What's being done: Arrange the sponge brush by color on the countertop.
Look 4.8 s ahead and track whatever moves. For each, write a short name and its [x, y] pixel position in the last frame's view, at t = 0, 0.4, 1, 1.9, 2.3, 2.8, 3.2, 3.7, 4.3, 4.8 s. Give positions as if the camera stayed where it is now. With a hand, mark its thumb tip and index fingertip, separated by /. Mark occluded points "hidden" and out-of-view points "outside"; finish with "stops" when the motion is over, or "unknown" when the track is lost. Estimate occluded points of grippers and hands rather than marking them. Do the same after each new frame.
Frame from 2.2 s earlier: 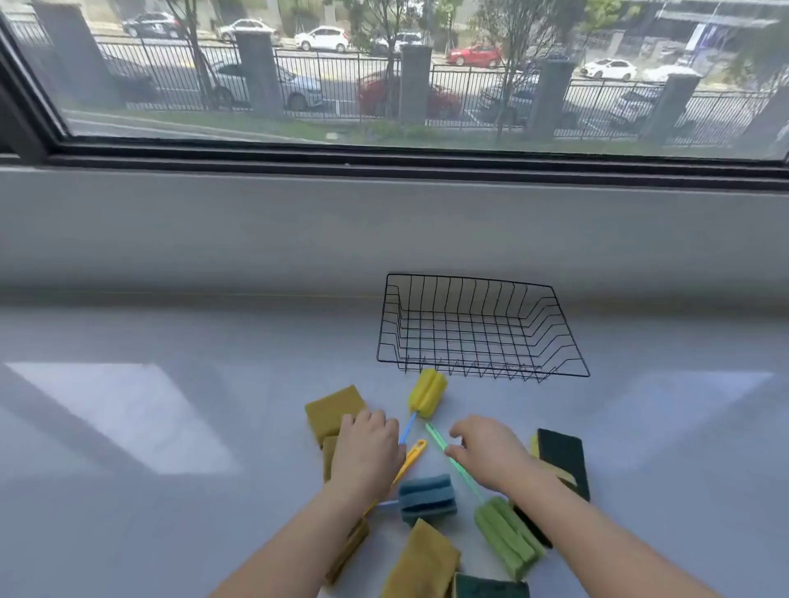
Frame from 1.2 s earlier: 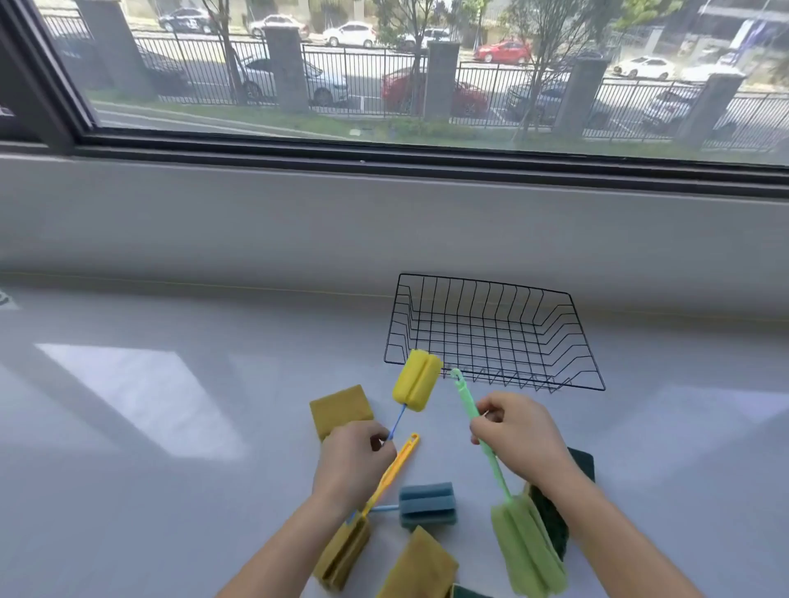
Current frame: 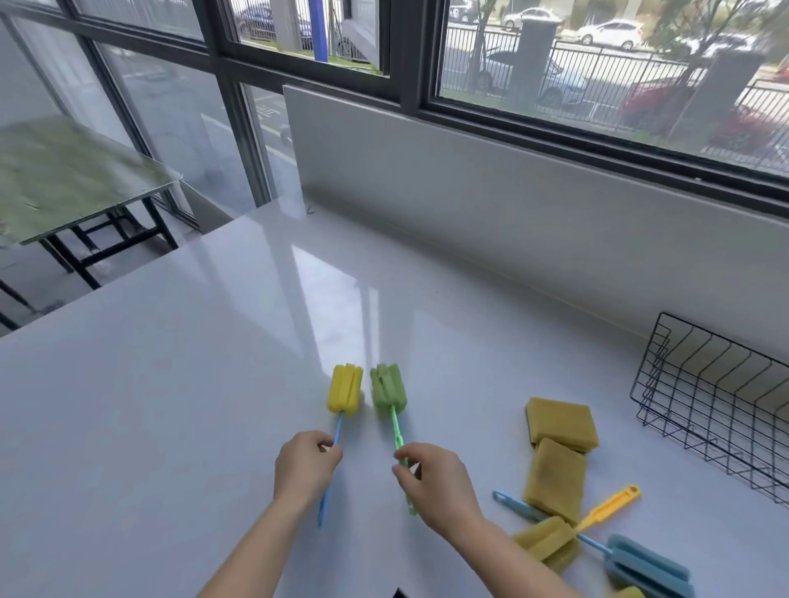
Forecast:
green sponge brush with green handle: [393, 413] [372, 424] stops
teal sponge brush with light blue handle: [607, 550] [607, 550] [607, 550] [608, 552] [601, 537] [495, 447] [391, 440] [292, 428] [304, 431] [305, 430]
brown sponge brush with orange handle: [577, 529] [577, 529] [577, 529] [567, 533] [575, 499] [561, 401] [473, 372] [419, 414] [406, 425] [406, 423]
left hand: [334, 448]/[336, 453] [333, 449]/[326, 438] [433, 462]/[439, 450] [512, 496]/[517, 496] [500, 500]/[507, 505] [416, 492]/[425, 490] [323, 514]/[334, 511] [276, 514]/[280, 523] [285, 515]/[282, 504] [344, 486]/[343, 463]
right hand: [395, 466]/[391, 457] [380, 488]/[376, 477] [533, 479]/[521, 469] [621, 510]/[602, 505] [643, 505]/[631, 504] [603, 449]/[591, 453] [489, 428]/[476, 433] [434, 466]/[429, 475] [417, 474]/[418, 477] [453, 472]/[452, 468]

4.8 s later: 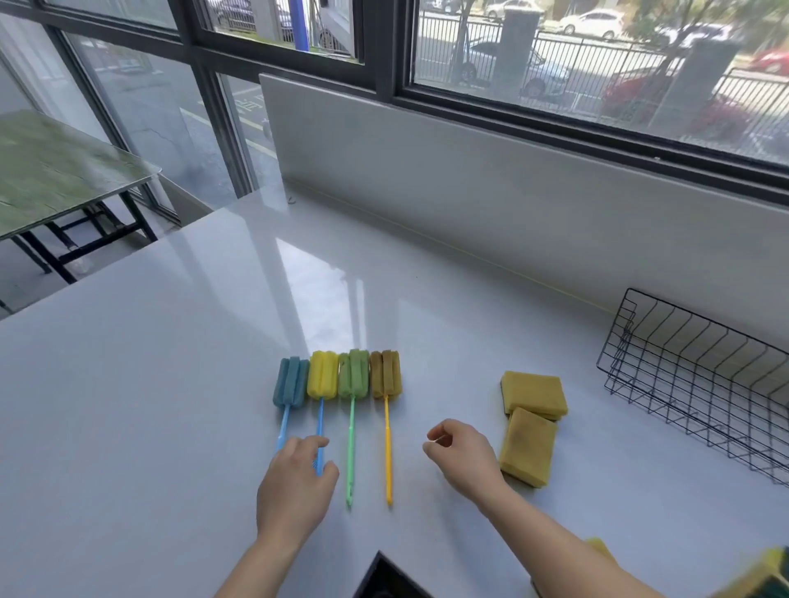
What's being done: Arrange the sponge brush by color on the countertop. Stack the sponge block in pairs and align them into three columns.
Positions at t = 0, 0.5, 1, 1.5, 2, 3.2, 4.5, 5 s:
yellow and green sponge block: [534, 393] [534, 393] [534, 393] [534, 393] [534, 393] [534, 393] [544, 395] [533, 420]
yellow and green sponge block: [528, 446] [528, 446] [528, 446] [537, 438] [542, 476] [557, 513] [615, 491] [615, 491]
yellow and green sponge block: [597, 549] [597, 549] [597, 549] [588, 586] [658, 530] [569, 475] [638, 458] [638, 458]
left hand: [326, 458]/[325, 437] [412, 455]/[412, 434] [533, 490]/[523, 449] [549, 473]/[528, 435] [510, 459]/[516, 436] [560, 462]/[564, 464] [534, 420]/[542, 384] [524, 421]/[523, 407]
right hand: [430, 441]/[430, 438] [516, 463]/[512, 452] [655, 561]/[654, 537] outside/[578, 548] [698, 518]/[677, 499] [574, 449]/[589, 433] outside/[625, 579] outside/[643, 579]

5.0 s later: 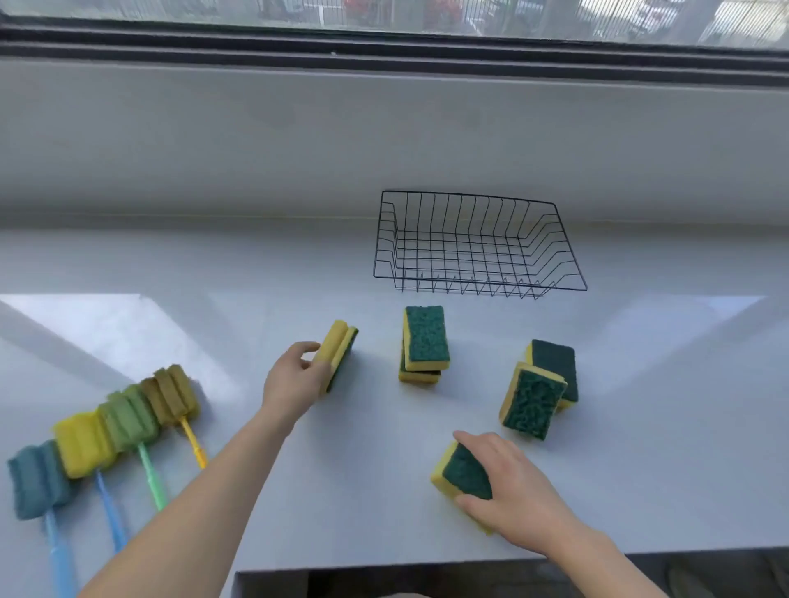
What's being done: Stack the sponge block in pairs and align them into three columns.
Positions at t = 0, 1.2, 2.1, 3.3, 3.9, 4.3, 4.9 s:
yellow and green sponge block: [335, 355] [336, 436] [359, 391] [382, 374] [395, 379] [390, 381] [380, 373]
yellow and green sponge block: [465, 478] [326, 399] [353, 355] [381, 338] [389, 342] [387, 344] [383, 337]
yellow and green sponge block: [531, 401] [531, 401] [531, 401] [531, 401] [526, 401] [523, 402] [502, 412]
left hand: [323, 363]/[323, 349] [296, 406]/[316, 413] [348, 360]/[338, 354] [373, 339]/[365, 332] [386, 369]/[385, 341] [394, 385]/[379, 338] [375, 387]/[368, 333]
right hand: [459, 493]/[452, 429] [319, 379]/[347, 347] [453, 386]/[460, 366] [439, 374]/[430, 322] [531, 374]/[530, 349] [529, 399]/[532, 361] [513, 401]/[507, 378]

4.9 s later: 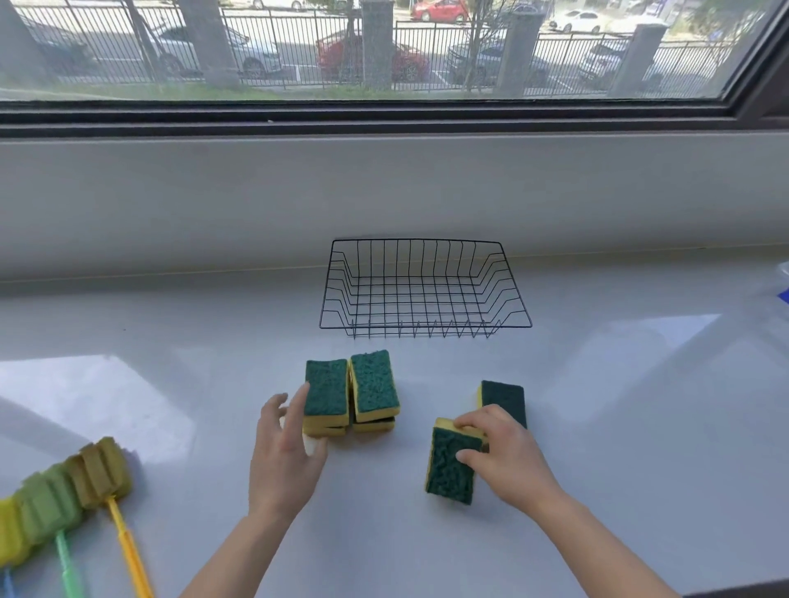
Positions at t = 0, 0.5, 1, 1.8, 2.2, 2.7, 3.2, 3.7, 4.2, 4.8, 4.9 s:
yellow and green sponge block: [454, 461] [431, 466] [435, 454] [471, 430] [459, 414] [463, 414] [456, 410] [425, 379] [414, 381] [413, 378] [406, 376]
yellow and dark green sponge block: [503, 399] [501, 413] [494, 431] [488, 465] [468, 450] [470, 450] [458, 446] [426, 414] [417, 415] [412, 413] [407, 414]
left hand: [319, 446]/[307, 390] [440, 513]/[430, 437] [451, 480]/[429, 433] [471, 437]/[452, 415] [470, 459]/[452, 413] [461, 450]/[450, 415] [427, 444]/[424, 408] [325, 410]/[310, 374] [336, 409]/[309, 370] [327, 426]/[301, 352] [333, 428]/[311, 344]
right hand: [458, 451]/[451, 426] [494, 439]/[498, 386] [498, 465]/[494, 393] [494, 438]/[498, 402] [473, 416]/[471, 396] [488, 412]/[476, 388] [460, 409]/[467, 395] [426, 374]/[438, 364] [412, 377]/[418, 358] [403, 396]/[414, 334] [387, 407]/[392, 333]

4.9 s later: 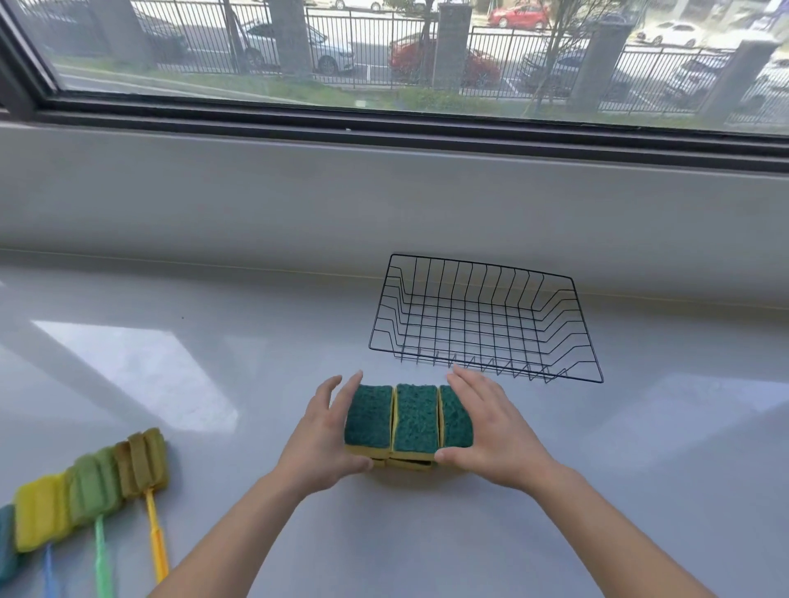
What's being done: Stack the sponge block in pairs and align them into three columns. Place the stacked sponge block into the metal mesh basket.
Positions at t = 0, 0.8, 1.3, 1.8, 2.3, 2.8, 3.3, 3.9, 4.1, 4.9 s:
yellow and green sponge block: [374, 462] [376, 462] [365, 456] [374, 407] [410, 332] [430, 317] [427, 324] [417, 322] [409, 319] [409, 319]
yellow and green sponge block: [412, 465] [406, 465] [396, 454] [410, 407] [456, 331] [457, 321] [446, 330] stops
yellow and green sponge block: [415, 420] [406, 428] [397, 421] [420, 377] [467, 304] [461, 298] [448, 306] [450, 294] stops
yellow and green sponge block: [369, 418] [377, 423] [359, 418] [368, 365] [408, 293] [433, 286] [428, 294] [418, 291] [411, 287] [411, 287]
left hand: [373, 463]/[361, 369] [369, 457]/[373, 393] [363, 454]/[358, 391] [368, 406]/[364, 337] [405, 329]/[403, 272] [430, 313]/[424, 272] [426, 317]/[418, 281] [419, 325]/[416, 261] [410, 321]/[392, 260] [400, 313]/[387, 274]
right hand: [434, 453]/[447, 369] [412, 455]/[403, 387] [403, 444]/[400, 399] [420, 412]/[419, 351] [460, 329]/[467, 272] [456, 312]/[458, 270] [444, 321]/[443, 273] [441, 313]/[454, 255] [457, 281]/[478, 285] [456, 298]/[472, 298]

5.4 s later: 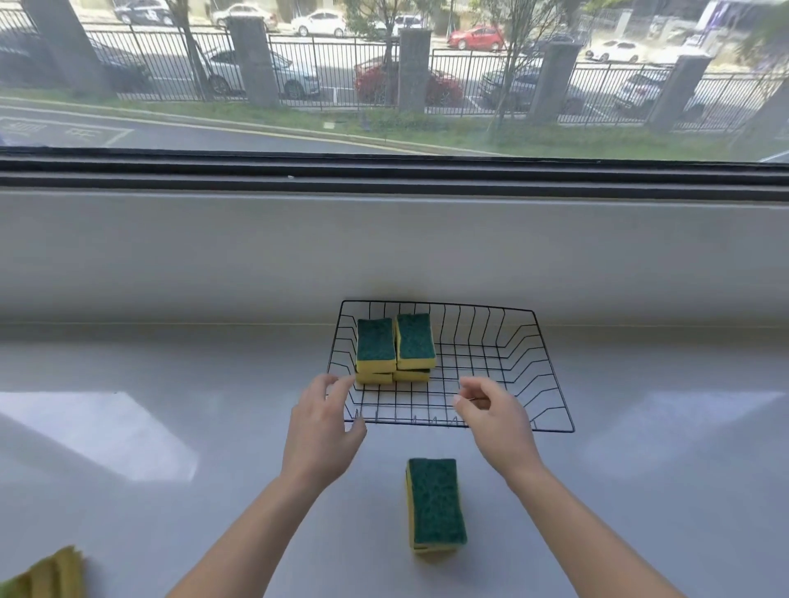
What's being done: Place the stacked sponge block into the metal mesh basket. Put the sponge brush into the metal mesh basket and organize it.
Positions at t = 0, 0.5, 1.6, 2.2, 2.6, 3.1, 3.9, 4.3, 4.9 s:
yellow and green sponge block: [435, 502] [432, 491] [463, 396] [471, 343] [455, 344] [456, 344] stops
yellow and dark green sponge block: [434, 549] [438, 549] [461, 445] [466, 371] [451, 373] [452, 374] [448, 380] stops
left hand: [358, 415]/[352, 377] [414, 515]/[396, 486] [459, 403]/[449, 386] [438, 334]/[428, 311] [424, 341]/[416, 319] [423, 340]/[415, 319] [359, 410]/[355, 373] [255, 484]/[241, 435] outside
right hand: [455, 398]/[457, 385] [446, 500]/[463, 486] [464, 412]/[482, 396] [472, 340]/[486, 343] [455, 339]/[466, 344] [469, 330]/[481, 339] [426, 389]/[443, 366] [318, 450]/[335, 412] outside/[107, 595]

